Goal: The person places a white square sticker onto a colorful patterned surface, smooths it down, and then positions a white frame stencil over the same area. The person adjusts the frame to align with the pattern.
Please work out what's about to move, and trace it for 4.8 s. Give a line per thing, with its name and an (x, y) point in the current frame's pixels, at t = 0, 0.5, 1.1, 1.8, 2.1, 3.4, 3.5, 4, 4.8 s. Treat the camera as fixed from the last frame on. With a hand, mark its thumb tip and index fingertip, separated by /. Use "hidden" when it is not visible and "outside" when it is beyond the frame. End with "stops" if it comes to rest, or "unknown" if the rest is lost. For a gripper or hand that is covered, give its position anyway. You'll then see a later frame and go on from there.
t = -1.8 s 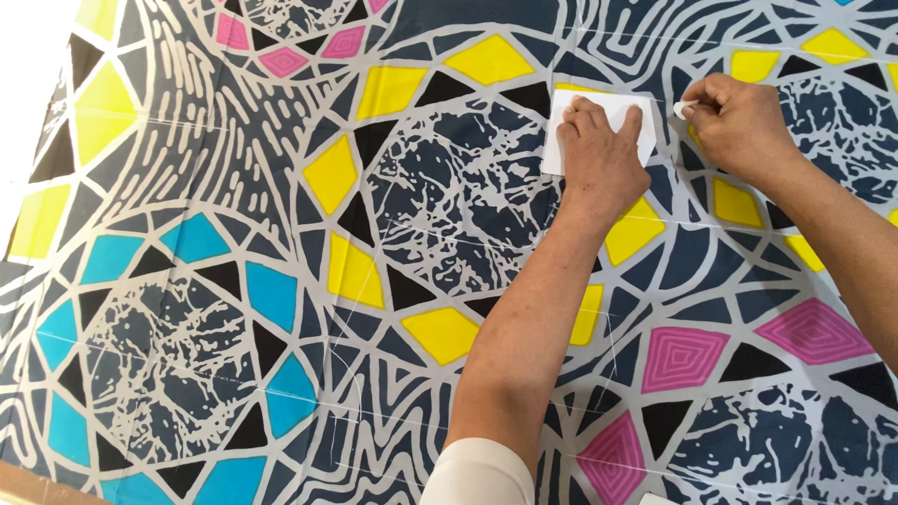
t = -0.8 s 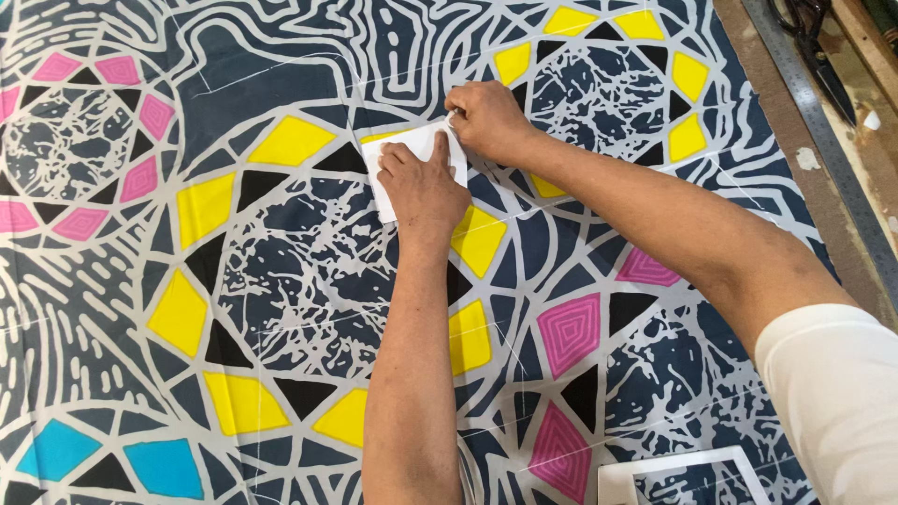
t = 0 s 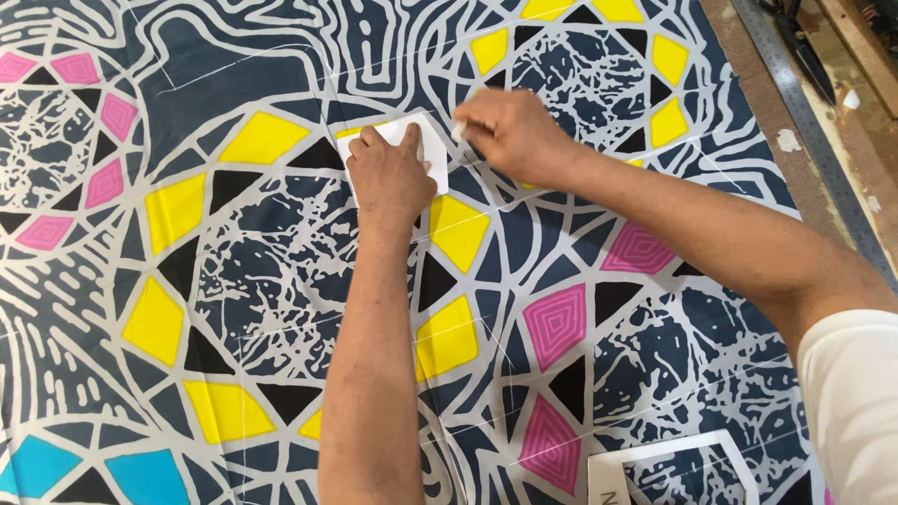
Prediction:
small white tailor's chalk: (459, 132) (390, 199) (362, 225) (456, 172) (442, 174) (444, 145) (450, 140) (825, 76) (454, 148)
left hand: (420, 171)/(413, 126) (387, 188)/(387, 144) (387, 183)/(391, 144) (387, 182)/(401, 145) (420, 188)/(400, 145) (421, 199)/(395, 156) (417, 195)/(391, 155) (427, 185)/(401, 143) (435, 190)/(427, 148)
right hand: (467, 133)/(463, 121) (410, 221)/(395, 217) (380, 232)/(372, 227) (475, 176)/(462, 170) (458, 182)/(444, 174) (448, 140)/(448, 139) (456, 135)/(456, 135) (849, 86)/(846, 63) (456, 144)/(456, 148)

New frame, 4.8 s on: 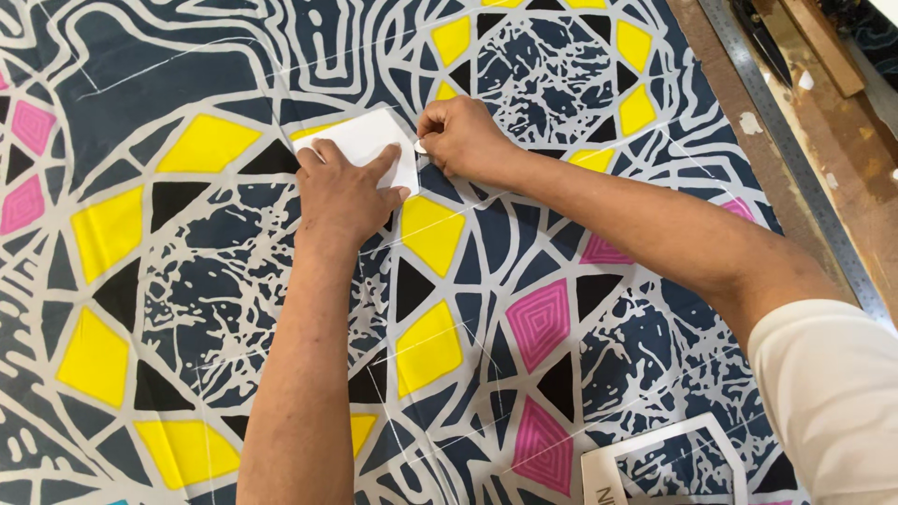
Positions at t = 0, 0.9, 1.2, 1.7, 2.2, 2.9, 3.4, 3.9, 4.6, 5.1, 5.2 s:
white pocket-shaped card template: (359, 157) (357, 155) (360, 152) (358, 151) (343, 170) outside outside outside outside outside outside
small white tailor's chalk: (421, 146) (417, 149) (420, 157) (573, 207) (771, 265) (819, 310) (798, 433) (751, 466) (755, 456) stops
left hand: (405, 192)/(392, 146) (405, 191)/(393, 144) (408, 188)/(394, 140) (400, 185)/(353, 138) (353, 208)/(265, 155) outside outside outside outside outside outside
right hand: (423, 141)/(424, 146) (417, 143)/(420, 152) (420, 151)/(422, 151) (583, 203)/(573, 202) (785, 264)/(777, 258) (829, 311)/(828, 312) (803, 439)/(798, 428) (734, 490)/(749, 469) (712, 474)/(747, 453) stops

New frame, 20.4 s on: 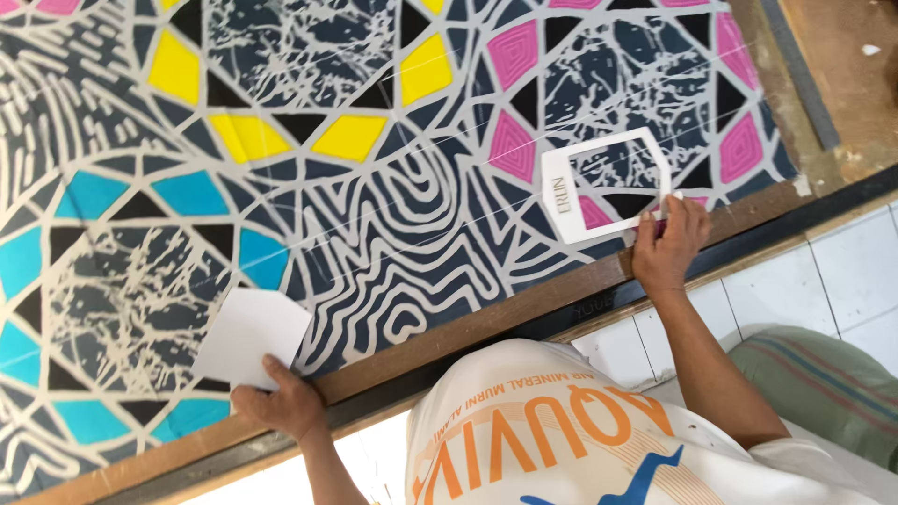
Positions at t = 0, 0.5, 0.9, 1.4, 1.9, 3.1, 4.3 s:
white pocket-shaped card template: (253, 338) (241, 328) (250, 325) (265, 324) (325, 378) (418, 366) (445, 247)
white frame stencil marked ERLIN: (606, 184) (606, 184) (606, 184) (606, 184) (606, 184) (584, 174) (597, 151)
small white tailor's chalk: (676, 195) (670, 185) (673, 185) (669, 186) (667, 163) (645, 170) hidden
left hand: (268, 361)/(262, 381) (250, 359)/(262, 376) (252, 357)/(263, 372) (257, 358)/(265, 353) (312, 425)/(316, 416) (407, 416)/(411, 408) (544, 157)/(544, 157)
right hand: (644, 217)/(666, 199) (642, 211)/(660, 194) (645, 207)/(663, 187) (642, 211)/(660, 187) (654, 182)/(659, 169) (647, 167)/(647, 166) (657, 152)/(666, 152)

